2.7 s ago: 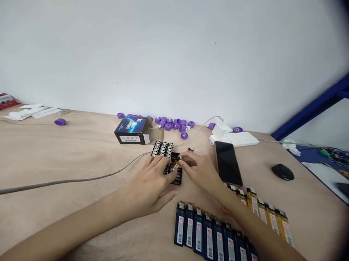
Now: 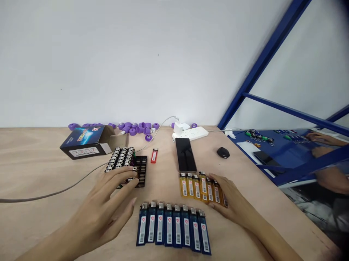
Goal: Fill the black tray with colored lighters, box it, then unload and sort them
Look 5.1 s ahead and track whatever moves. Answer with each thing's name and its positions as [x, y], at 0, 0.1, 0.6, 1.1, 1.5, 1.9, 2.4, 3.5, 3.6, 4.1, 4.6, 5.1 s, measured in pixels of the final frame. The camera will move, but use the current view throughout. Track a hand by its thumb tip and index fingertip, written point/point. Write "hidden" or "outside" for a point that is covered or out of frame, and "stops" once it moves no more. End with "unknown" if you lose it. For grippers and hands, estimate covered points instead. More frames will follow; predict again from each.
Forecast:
yellow lighter: [210, 191] [210, 191] [192, 208] [134, 220] [135, 216] [135, 216] [135, 233] [144, 209] [144, 200] [143, 197] [145, 171] [137, 164]
yellow lighter: [216, 193] [216, 193] [200, 207] [123, 221] [123, 218] [123, 219] [120, 236] [134, 217] [139, 205] [136, 205] [119, 187] [126, 178]
yellow lighter: [222, 195] [222, 195] [208, 208] [117, 224] [117, 220] [118, 221] [114, 236] [129, 229] [130, 226] [134, 214] [117, 196] [122, 185]
left hand: [129, 193]/[141, 179] [128, 197]/[142, 187] [155, 237]/[162, 211] [145, 217]/[152, 203] [149, 217]/[155, 214] [149, 213]/[157, 214] [144, 227]/[163, 220] [148, 222]/[155, 222] [140, 219]/[152, 201] [144, 208]/[153, 204] [131, 190]/[137, 191] [111, 183]/[133, 169]
right hand: [211, 200]/[209, 174] [211, 199]/[209, 174] [190, 219]/[192, 179] [124, 250]/[125, 190] [138, 194]/[146, 204] [142, 200]/[144, 207] [134, 211]/[134, 209] [136, 218]/[126, 206] [138, 221]/[128, 194] [139, 212]/[130, 191] [149, 162]/[152, 163] [142, 153]/[139, 156]

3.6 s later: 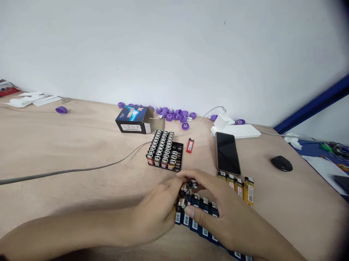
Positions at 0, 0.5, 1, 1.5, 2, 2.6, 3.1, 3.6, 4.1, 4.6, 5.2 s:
yellow lighter: [192, 187] [192, 184] [202, 159] [179, 149] [177, 149] [176, 147] hidden hidden hidden hidden hidden
yellow lighter: [184, 190] [183, 189] [171, 167] [169, 160] [168, 161] [168, 157] [175, 179] [189, 141] [180, 146] [177, 147] hidden
yellow lighter: [176, 206] [178, 196] [167, 174] [164, 165] [163, 166] [163, 163] [163, 179] [169, 167] [175, 178] [174, 174] [171, 157]
left hand: [182, 203]/[193, 190] [189, 194]/[195, 193] [179, 173]/[185, 176] [155, 161]/[173, 154] [152, 163]/[172, 158] [159, 161]/[171, 159] [197, 183]/[192, 189] [166, 161]/[184, 147] [166, 170]/[184, 156] [167, 168]/[182, 156] [185, 171]/[179, 168]
right hand: [186, 205]/[176, 176] [186, 197]/[178, 174] [205, 151]/[204, 152] [184, 140]/[180, 142] [179, 148]/[171, 146] [182, 150]/[173, 147] [175, 163]/[168, 162] [195, 130]/[193, 133] [183, 143]/[178, 142] [182, 151]/[170, 144] [178, 148]/[172, 149]

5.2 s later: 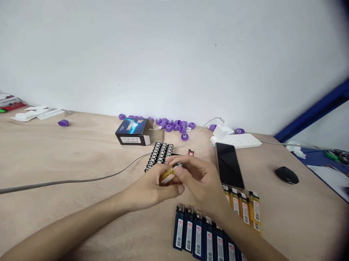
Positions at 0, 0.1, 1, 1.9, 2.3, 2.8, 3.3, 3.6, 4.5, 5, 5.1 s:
yellow lighter: [170, 175] [181, 161] [179, 156] [175, 158] hidden hidden hidden hidden hidden hidden hidden
yellow lighter: [255, 207] [255, 207] [255, 207] [255, 207] [255, 207] [255, 207] [260, 217] [223, 259] [197, 252] [194, 227] [196, 227]
yellow lighter: [244, 208] [244, 208] [244, 208] [244, 208] [244, 208] [244, 208] [248, 212] [208, 245] [184, 240] [184, 223] [185, 223]
yellow lighter: [235, 202] [235, 202] [235, 202] [235, 202] [235, 202] [235, 202] [235, 202] [235, 202] [233, 208] [234, 215] [229, 221]
yellow lighter: [226, 196] [226, 196] [226, 196] [226, 196] [226, 196] [226, 196] [226, 196] [226, 196] [224, 205] [223, 210] [218, 216]
left hand: [184, 189]/[178, 186] [180, 179]/[173, 178] [179, 195]/[180, 165] [171, 191]/[179, 166] [176, 197]/[185, 174] [184, 222]/[201, 198] [205, 226]/[207, 209] [234, 239]/[236, 235] [215, 246]/[200, 237] [200, 201]/[204, 216] [200, 197]/[208, 213]
right hand: [176, 165]/[170, 166] [190, 149]/[184, 152] [182, 155]/[182, 154] [182, 163]/[170, 151] [226, 168]/[219, 158] [248, 222]/[247, 187] [248, 222]/[251, 190] [211, 260]/[216, 208] [227, 215]/[221, 187] [225, 220]/[229, 188] [220, 229]/[224, 192]

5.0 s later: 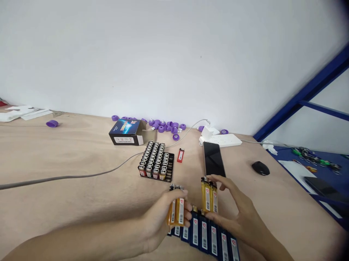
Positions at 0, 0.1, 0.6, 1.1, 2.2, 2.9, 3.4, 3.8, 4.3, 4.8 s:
yellow lighter: [181, 209] [182, 209] [179, 209] [186, 200] hidden hidden hidden hidden hidden hidden
yellow lighter: [173, 209] [174, 209] [171, 207] [178, 195] [165, 182] [163, 182] [161, 157] hidden hidden hidden
yellow lighter: [214, 199] [209, 203] [189, 192] [194, 193] [173, 178] [171, 179] [181, 135] [170, 150] stops
yellow lighter: [206, 196] [201, 201] [215, 200] [249, 235] [187, 156] stops
left hand: [187, 189]/[190, 202] [187, 186]/[193, 200] [191, 204]/[190, 198] [208, 216]/[201, 200] [181, 191]/[177, 182] [184, 190]/[177, 186] [167, 162]/[170, 161] [151, 166]/[168, 157] stops
right hand: [208, 206]/[211, 178] [203, 212]/[206, 180] [209, 209]/[210, 175] [244, 240]/[244, 207] [169, 176]/[169, 174] [168, 174]/[164, 177] [186, 131]/[185, 130] [172, 148]/[168, 148] [169, 150]/[164, 149] [170, 152]/[161, 151]

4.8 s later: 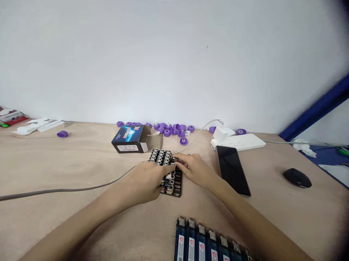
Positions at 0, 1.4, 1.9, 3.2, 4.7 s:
yellow lighter: hidden [174, 180] [176, 164] [175, 157] hidden
yellow lighter: hidden [165, 183] [164, 168] hidden [170, 169]
left hand: [154, 181]/[176, 170] [194, 180]/[184, 190] [188, 167]/[174, 178] [158, 175]/[175, 162] [181, 171]/[178, 148]
right hand: [177, 162]/[166, 160] [173, 161]/[173, 165] [182, 155]/[172, 148] [178, 157]/[171, 155] [173, 162]/[171, 169]

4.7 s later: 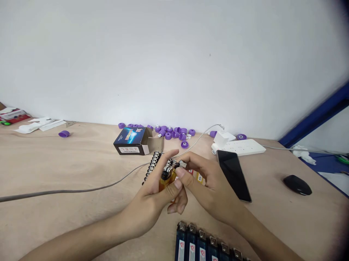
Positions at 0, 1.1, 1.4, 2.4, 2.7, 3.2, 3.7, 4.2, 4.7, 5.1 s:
yellow lighter: [173, 173] [172, 167] [173, 163] [177, 160] stops
left hand: [185, 175]/[181, 152] [183, 162]/[180, 158] [184, 162]/[185, 160] [163, 176]/[175, 168] [162, 177]/[172, 173] [162, 177]/[175, 169] [163, 176]/[177, 168] [163, 176]/[175, 171] [163, 176]/[175, 165] [163, 176]/[176, 167]
right hand: [177, 166]/[175, 173] [182, 157]/[182, 153] [180, 154]/[181, 159] [180, 159]/[174, 154] [180, 162]/[171, 155] [179, 162]/[174, 161] stops

